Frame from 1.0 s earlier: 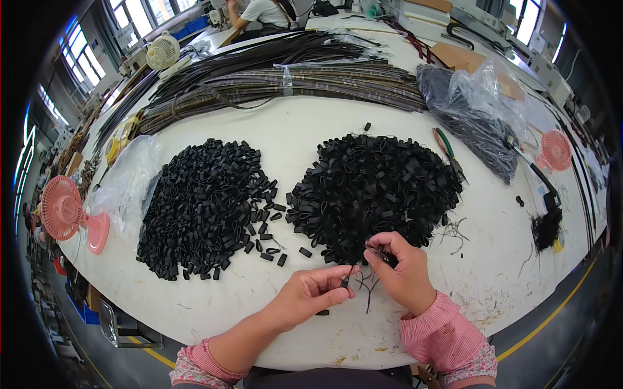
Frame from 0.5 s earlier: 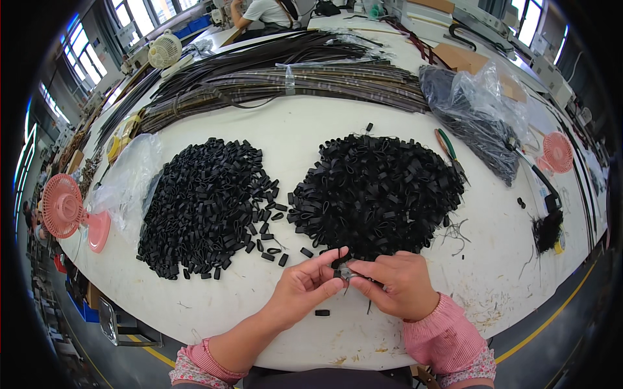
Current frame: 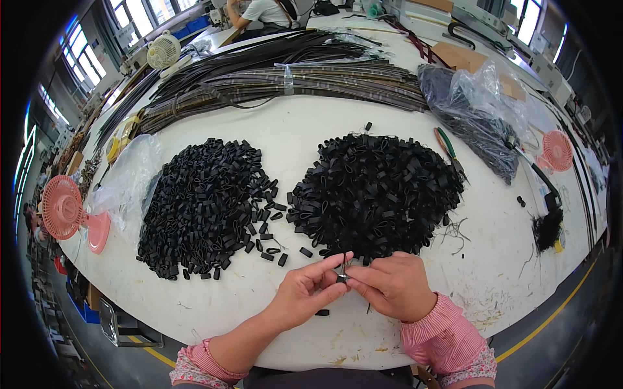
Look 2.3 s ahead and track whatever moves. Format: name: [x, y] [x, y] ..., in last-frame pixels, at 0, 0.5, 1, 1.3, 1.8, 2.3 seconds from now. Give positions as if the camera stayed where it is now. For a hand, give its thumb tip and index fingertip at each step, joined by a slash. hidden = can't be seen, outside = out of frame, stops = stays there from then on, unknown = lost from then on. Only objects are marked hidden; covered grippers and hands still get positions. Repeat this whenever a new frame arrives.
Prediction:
small black thread snips: [352, 278] [367, 275] [366, 280] [368, 262] [380, 265] [370, 269]
small black strap loop: [341, 279] [338, 276] [342, 285] [290, 244] [276, 241] [276, 241]
black strap loop with loose threads: hidden hidden hidden [342, 265] [364, 282] [349, 289]
left hand: [345, 287]/[350, 253] [335, 277]/[347, 247] [339, 283]/[356, 253] [292, 250]/[297, 226] [317, 263]/[327, 254] [344, 290]/[348, 279]
right hand: [356, 285]/[357, 275] [359, 279]/[356, 266] [355, 283]/[349, 276] [359, 266]/[365, 245] [361, 268]/[360, 263] [352, 272]/[352, 273]

